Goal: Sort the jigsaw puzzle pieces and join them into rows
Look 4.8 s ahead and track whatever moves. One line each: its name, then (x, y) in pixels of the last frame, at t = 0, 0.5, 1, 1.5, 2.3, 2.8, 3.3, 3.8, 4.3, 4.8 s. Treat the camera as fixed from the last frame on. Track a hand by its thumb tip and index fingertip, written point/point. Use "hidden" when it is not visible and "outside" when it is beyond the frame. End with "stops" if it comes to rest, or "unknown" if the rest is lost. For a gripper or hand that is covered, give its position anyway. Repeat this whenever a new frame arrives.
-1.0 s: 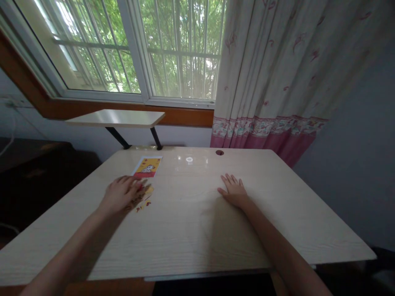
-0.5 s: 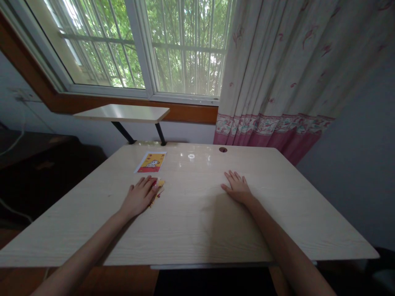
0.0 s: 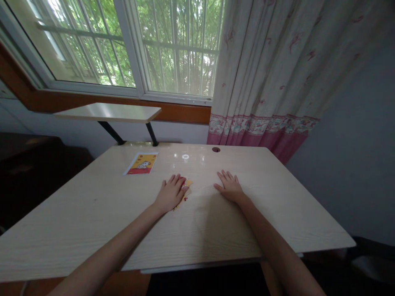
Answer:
pile of jigsaw puzzle pieces: (180, 192) (204, 189) (196, 188) (195, 189) (204, 190) (206, 190) (204, 190) (202, 190) (202, 192) (204, 197)
yellow and red puzzle picture card: (142, 164) (142, 164) (142, 164) (142, 164) (142, 164) (142, 164) (143, 162) (191, 162) (195, 164) (196, 165)
left hand: (186, 187)/(185, 180) (204, 179)/(205, 177) (171, 210)/(176, 189) (192, 197)/(193, 178) (205, 192)/(201, 179) (198, 182)/(197, 173) (135, 175)/(134, 174) (181, 175)/(183, 172) (186, 180)/(190, 174) (189, 180)/(192, 175)

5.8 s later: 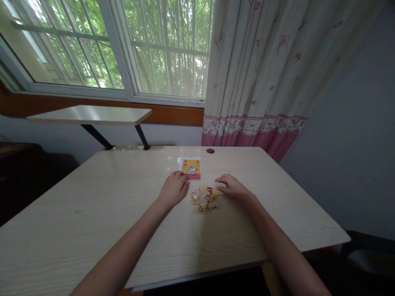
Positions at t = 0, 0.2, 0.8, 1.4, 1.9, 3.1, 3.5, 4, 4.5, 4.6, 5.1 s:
left hand: (188, 182)/(189, 180) (196, 178)/(195, 179) (200, 183)/(203, 178) (204, 187)/(205, 186) (203, 182)/(201, 178) (205, 182)/(203, 176) (203, 183)/(204, 175) (202, 182)/(204, 178) (203, 183)/(205, 178) (203, 182)/(205, 178) (195, 179)/(197, 178)
right hand: (217, 188)/(215, 183) (216, 186)/(215, 184) (210, 178)/(210, 182) (208, 184)/(208, 188) (207, 185)/(207, 179) (207, 182)/(207, 178) (209, 181)/(208, 177) (208, 182)/(206, 177) (207, 182)/(207, 178) (208, 182)/(207, 178) (212, 176)/(212, 172)

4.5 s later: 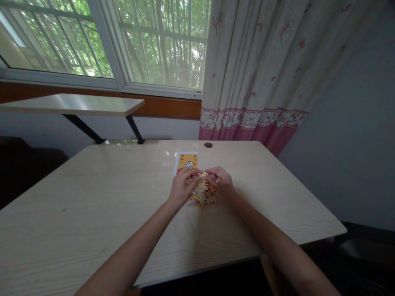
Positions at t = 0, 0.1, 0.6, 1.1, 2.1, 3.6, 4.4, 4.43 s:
yellow jigsaw piece with red mark: (203, 173) (203, 173) (208, 168) (209, 156) stops
red jigsaw piece: (208, 186) (208, 186) (208, 186) (208, 186) (208, 186) (208, 184) (205, 178) (205, 178)
left hand: (200, 178)/(203, 173) (200, 177)/(203, 173) (192, 174)/(195, 172) (190, 174)/(193, 174) (186, 177)/(186, 173) (191, 180)/(195, 177) (194, 181)/(198, 178) (194, 180)/(199, 177)
right hand: (205, 177)/(204, 173) (206, 177)/(205, 173) (210, 170)/(210, 166) (210, 157)/(211, 156) (211, 157)/(211, 156) (210, 184)/(207, 184) (206, 180)/(203, 178) (206, 179)/(203, 177)

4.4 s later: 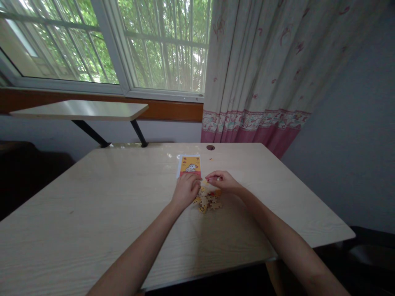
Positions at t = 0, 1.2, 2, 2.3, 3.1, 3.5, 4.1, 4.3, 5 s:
red jigsaw piece: (208, 180) (207, 176) (204, 176) (204, 176) (215, 167) (220, 156) (211, 164) stops
right hand: (209, 181)/(206, 179) (208, 178)/(209, 176) (207, 180)/(206, 174) (208, 180)/(205, 174) (217, 170)/(216, 165) (221, 160)/(221, 157) (214, 165)/(214, 161) (214, 166)/(211, 165) (214, 166)/(211, 165)

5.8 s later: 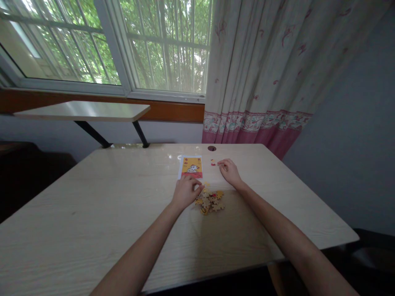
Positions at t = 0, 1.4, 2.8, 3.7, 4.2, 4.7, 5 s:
red jigsaw piece: (202, 187) (202, 179) (216, 170) (220, 164) stops
left hand: (203, 186)/(201, 186) (204, 181)/(201, 176) (197, 184)/(199, 183) (194, 181)/(194, 179) (194, 182)/(195, 180) stops
right hand: (221, 166)/(218, 165) (205, 184)/(204, 179) (219, 172)/(218, 166) (222, 165)/(222, 162) (221, 167)/(218, 166) (209, 183)/(209, 180) (211, 183)/(208, 182)

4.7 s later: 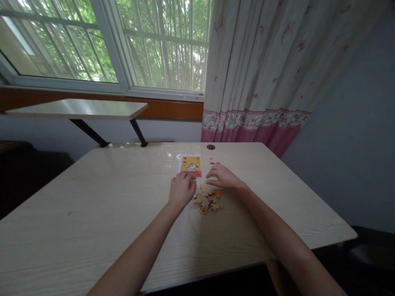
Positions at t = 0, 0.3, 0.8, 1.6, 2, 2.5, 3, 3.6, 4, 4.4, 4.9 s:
yellow jigsaw piece: (206, 183) (207, 182) (201, 180) (199, 178) (199, 175) (213, 161) (213, 163) (218, 158) stops
right hand: (208, 182)/(208, 179) (210, 182)/(207, 181) (205, 181)/(204, 181) (201, 179)/(200, 176) (201, 181)/(200, 175) (215, 165)/(215, 160) (214, 167)/(213, 161) (219, 159)/(219, 156) stops

